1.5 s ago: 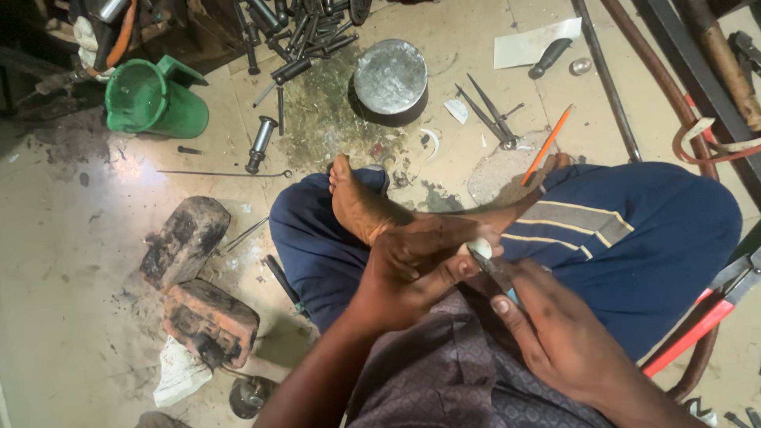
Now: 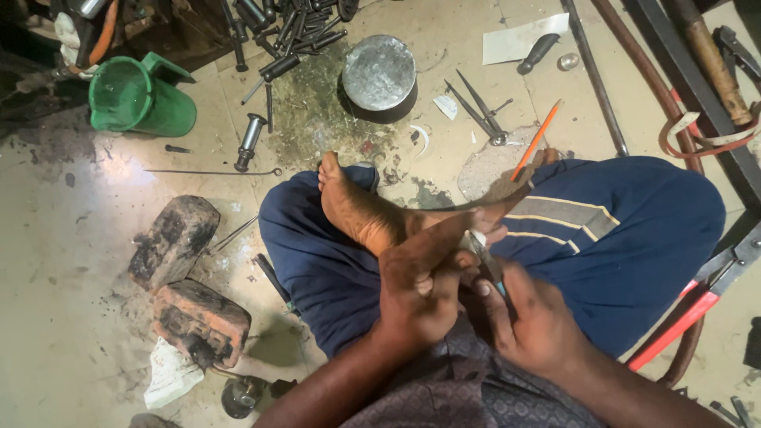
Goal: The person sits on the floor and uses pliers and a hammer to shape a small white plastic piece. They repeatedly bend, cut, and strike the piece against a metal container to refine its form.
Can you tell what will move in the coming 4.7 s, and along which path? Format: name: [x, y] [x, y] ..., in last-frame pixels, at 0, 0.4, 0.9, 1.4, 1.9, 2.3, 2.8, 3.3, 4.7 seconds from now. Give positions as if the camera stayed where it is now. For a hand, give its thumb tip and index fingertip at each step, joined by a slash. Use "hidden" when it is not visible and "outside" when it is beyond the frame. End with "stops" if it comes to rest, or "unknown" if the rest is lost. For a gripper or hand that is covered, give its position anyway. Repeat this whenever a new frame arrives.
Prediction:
small white cone-shaped piece: [473, 240] [460, 236] [461, 230] [464, 236] [457, 230] [453, 231] [451, 231] [452, 236] [450, 242]
left hand: [449, 254]/[473, 213] [451, 246]/[459, 204] [445, 236]/[471, 198] [456, 240]/[482, 210] [460, 236]/[480, 214] [452, 240]/[473, 218] [441, 246]/[442, 192] [462, 240]/[447, 195] [444, 258]/[461, 217]
right hand: [484, 287]/[488, 272] [480, 285]/[477, 260] [498, 301]/[482, 262] [505, 302]/[483, 285] [490, 290]/[479, 275] [485, 293]/[467, 293] [482, 294]/[455, 259] [473, 292]/[473, 279] [502, 301]/[491, 261]

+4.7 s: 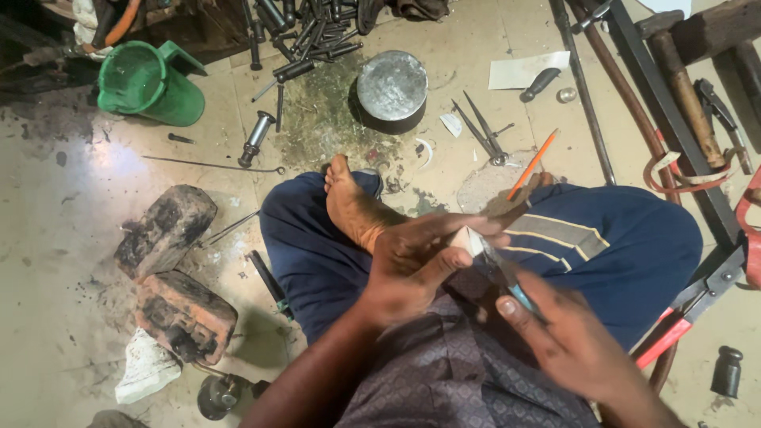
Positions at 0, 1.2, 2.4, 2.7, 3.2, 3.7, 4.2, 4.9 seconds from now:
small white cone-shaped piece: [467, 241] [385, 95] [391, 94] [397, 97] [391, 97] [399, 97] stops
small dark metal hammer: [617, 62] [619, 35] [506, 70] [476, 80] [505, 49] [445, 96] [443, 88] [456, 79]
left hand: [461, 255]/[479, 219] [398, 101]/[384, 63] [394, 103]/[392, 85] [397, 105]/[398, 87] [405, 105]/[398, 89] [405, 101]/[399, 93] stops
right hand: [504, 305]/[494, 268] [604, 46]/[614, 25] [588, 61]/[580, 58] [507, 121]/[501, 121] [502, 84]/[506, 68] [450, 108]/[455, 81] stops

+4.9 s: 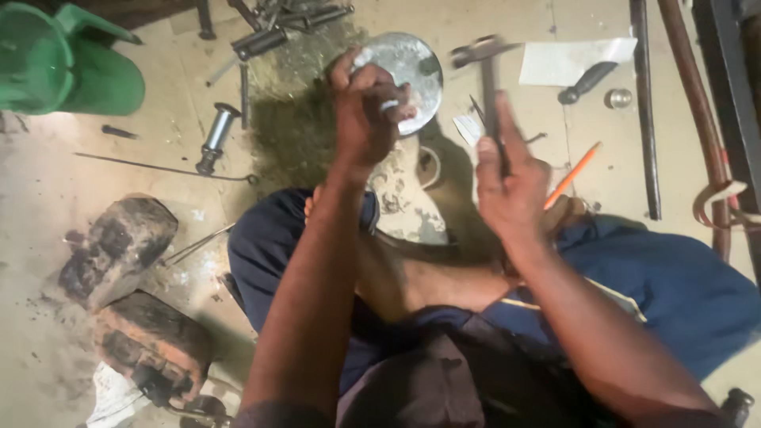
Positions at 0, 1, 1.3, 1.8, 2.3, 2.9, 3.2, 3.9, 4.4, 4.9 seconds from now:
small white cone-shaped piece: [403, 101] [402, 102] [401, 100] [401, 103] [410, 103] [423, 183] [449, 386] outside outside outside
small dark metal hammer: [492, 119] [459, 157] [471, 147] [454, 157] [514, 146] [564, 149] [544, 145] stops
left hand: [410, 106]/[401, 102] [411, 105]/[401, 101] [411, 110]/[402, 100] [408, 113]/[400, 99] [413, 125]/[407, 83] [414, 197]/[425, 171] [414, 426]/[463, 360] outside outside outside
right hand: [471, 148]/[483, 105] [462, 152]/[476, 112] [457, 153]/[473, 117] [454, 158]/[467, 117] [504, 141]/[522, 103] [561, 129]/[572, 110] [566, 264]/[585, 231] outside outside outside

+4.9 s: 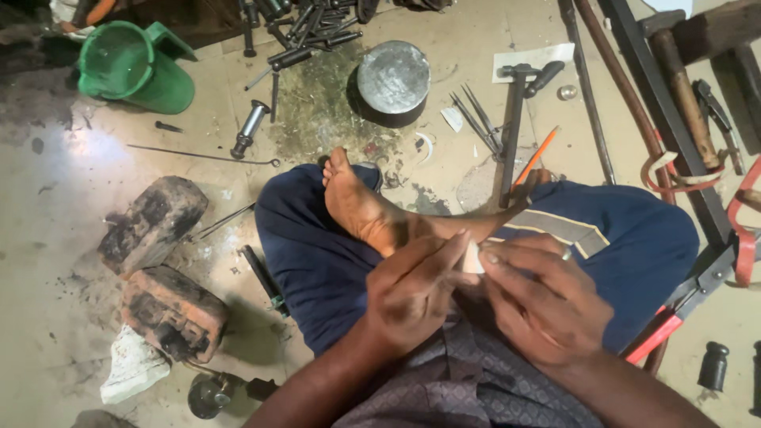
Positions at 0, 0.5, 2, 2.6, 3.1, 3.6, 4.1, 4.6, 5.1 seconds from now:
small white cone-shaped piece: [472, 258] [479, 274] [413, 222] [459, 206] [468, 229] [476, 242] [462, 247] stops
small shiny metal dome cap: [567, 92] [567, 92] [574, 93] [480, 194] [445, 224] [462, 240] [455, 247] stops
left hand: [463, 262]/[468, 229] [450, 279]/[465, 244] [425, 217]/[423, 191] [461, 204]/[465, 186] [441, 233]/[443, 212] [458, 257]/[457, 227] [455, 265]/[453, 232] stops
right hand: [484, 263]/[492, 247] [488, 275]/[497, 262] [567, 97]/[576, 84] [484, 204]/[484, 187] [465, 243]/[465, 216] [482, 250]/[479, 226] [476, 252]/[475, 236] stops

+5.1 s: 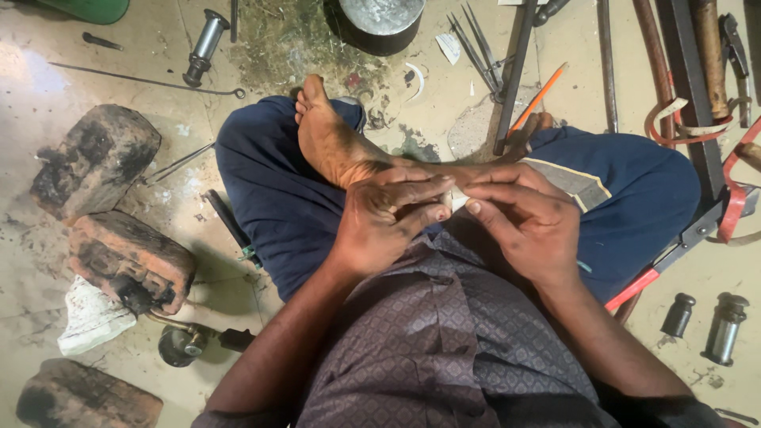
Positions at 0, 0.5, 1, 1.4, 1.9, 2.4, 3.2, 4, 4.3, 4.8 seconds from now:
small white cone-shaped piece: [458, 200] [462, 204] [462, 209] [464, 210] [465, 213] [464, 208] [433, 182] [443, 202] [441, 209] [450, 198]
left hand: [445, 215]/[448, 188] [444, 218]/[447, 189] [442, 223]/[445, 191] [445, 224]/[449, 193] [447, 227]/[452, 202] [449, 227]/[451, 197] [414, 185]/[432, 169] [429, 195]/[441, 204] [430, 196]/[440, 209] [436, 203]/[443, 189]
right hand: [471, 206]/[472, 187] [466, 216]/[472, 191] [471, 215]/[475, 196] [473, 216]/[479, 199] [475, 217]/[480, 202] [477, 211]/[482, 198] [480, 203]/[486, 188] [460, 203]/[455, 187] [457, 209]/[456, 193] [456, 211]/[457, 180]

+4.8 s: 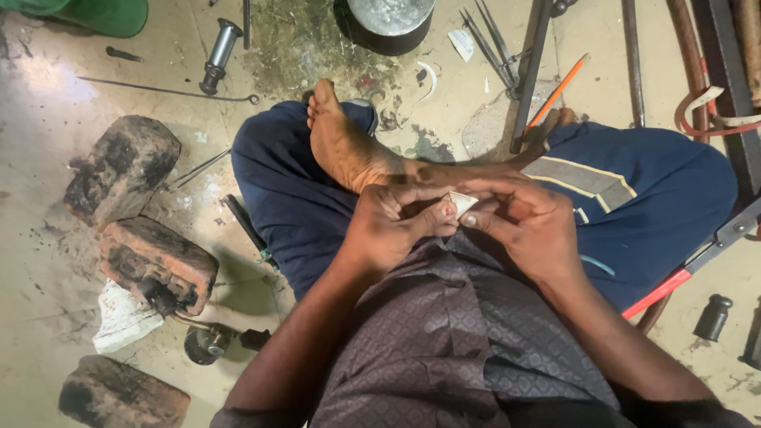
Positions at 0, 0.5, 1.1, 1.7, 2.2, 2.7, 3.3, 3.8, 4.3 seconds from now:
small white cone-shaped piece: [463, 203] [479, 189] [529, 166] [515, 180] [506, 199] [501, 196] [492, 174] [471, 172] [474, 175]
small shiny metal dome cap: [451, 206] [459, 192] [456, 140] [454, 96] stops
left hand: [448, 209]/[455, 194] [454, 205]/[457, 179] [446, 98]/[453, 82] [510, 206]/[508, 154] [492, 213]/[493, 174] [483, 204]/[489, 172] [481, 194]/[484, 152] [452, 182]/[461, 155] [453, 187]/[460, 157]
right hand: [469, 216]/[469, 185] [484, 203]/[488, 168] [533, 169]/[534, 152] [526, 179]/[542, 173] [512, 202]/[527, 198] [510, 201]/[522, 191] [497, 186]/[510, 163] [490, 184]/[486, 163] [494, 185]/[489, 168]

